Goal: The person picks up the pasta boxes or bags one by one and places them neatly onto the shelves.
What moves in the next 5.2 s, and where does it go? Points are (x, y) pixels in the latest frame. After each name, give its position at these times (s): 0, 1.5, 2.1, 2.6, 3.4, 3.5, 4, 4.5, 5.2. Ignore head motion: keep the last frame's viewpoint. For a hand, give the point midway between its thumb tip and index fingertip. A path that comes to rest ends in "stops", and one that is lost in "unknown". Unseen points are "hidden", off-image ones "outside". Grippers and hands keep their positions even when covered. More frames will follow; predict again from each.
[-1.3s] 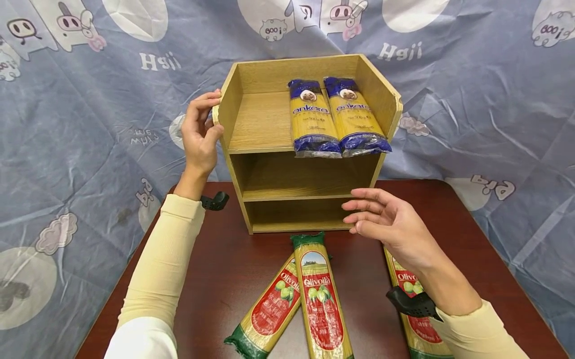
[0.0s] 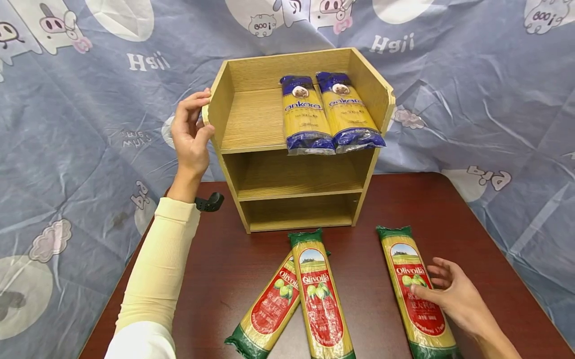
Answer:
green and red Olivoila spaghetti bag: (417, 292) (412, 293) (403, 293) (402, 292) (372, 277) (371, 273) (366, 252) (355, 227) (350, 204)
right hand: (432, 272) (419, 305) (417, 311) (418, 310) (389, 292) (386, 289) (381, 266) (371, 244) (363, 218)

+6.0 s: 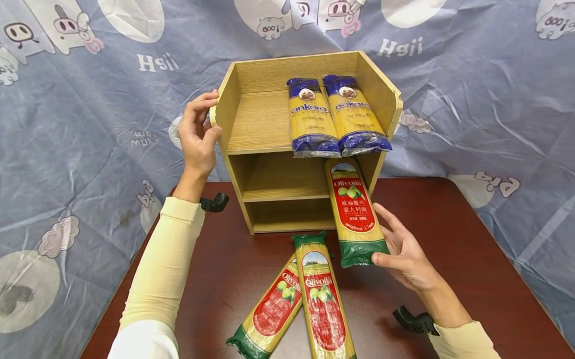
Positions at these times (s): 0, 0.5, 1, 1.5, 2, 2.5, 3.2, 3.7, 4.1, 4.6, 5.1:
green and red Olivoila spaghetti bag: (352, 202) (352, 203) (348, 186) (346, 175) (347, 176) (347, 178) (344, 166) stops
right hand: (376, 232) (369, 238) (366, 218) (364, 206) (369, 224) (359, 239) (352, 217) (350, 204) (352, 211) (360, 242) (352, 273)

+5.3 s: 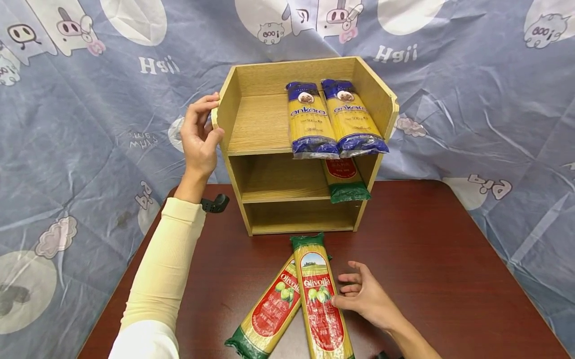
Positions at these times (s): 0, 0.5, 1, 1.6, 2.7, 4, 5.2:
green and red Olivoila spaghetti bag: (320, 300) (319, 299) (318, 301) (316, 301) (321, 283) (315, 224) (311, 213)
right hand: (347, 280) (337, 299) (329, 317) (324, 315) (332, 295) (326, 230) (329, 234)

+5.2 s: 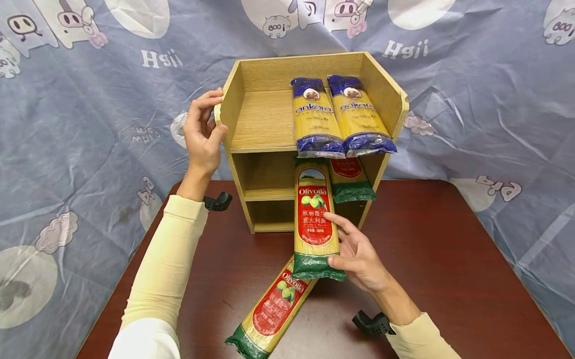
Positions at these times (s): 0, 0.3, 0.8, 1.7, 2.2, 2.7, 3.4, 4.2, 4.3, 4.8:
green and red Olivoila spaghetti bag: (315, 213) (314, 217) (316, 204) (313, 179) (312, 178) (313, 179) (314, 172) (311, 166) stops
right hand: (333, 236) (327, 248) (330, 234) (328, 209) (331, 216) (320, 246) (316, 227) (316, 207) (316, 207) (319, 220)

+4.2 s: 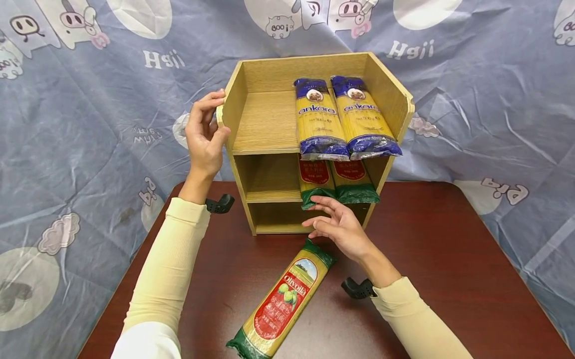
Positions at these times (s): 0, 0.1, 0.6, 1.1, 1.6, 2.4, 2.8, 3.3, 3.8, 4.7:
right hand: (319, 210) (318, 210) (322, 223) (326, 251) (325, 280) (312, 294) (301, 298) (291, 294) (291, 298) (288, 299)

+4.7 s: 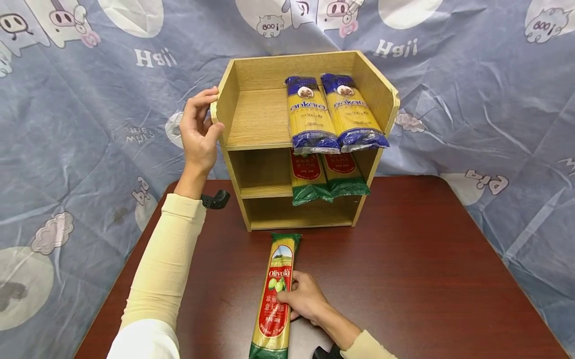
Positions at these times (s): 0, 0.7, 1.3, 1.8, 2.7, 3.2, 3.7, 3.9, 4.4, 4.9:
green and red Olivoila spaghetti bag: (276, 296) (282, 299) (285, 276) (279, 244) (270, 218) (271, 220) (269, 218) (271, 217) (268, 221) (268, 205)
right hand: (284, 291) (287, 291) (288, 265) (285, 231) (278, 210) (284, 210) (287, 218) (279, 229) (273, 239) (274, 223)

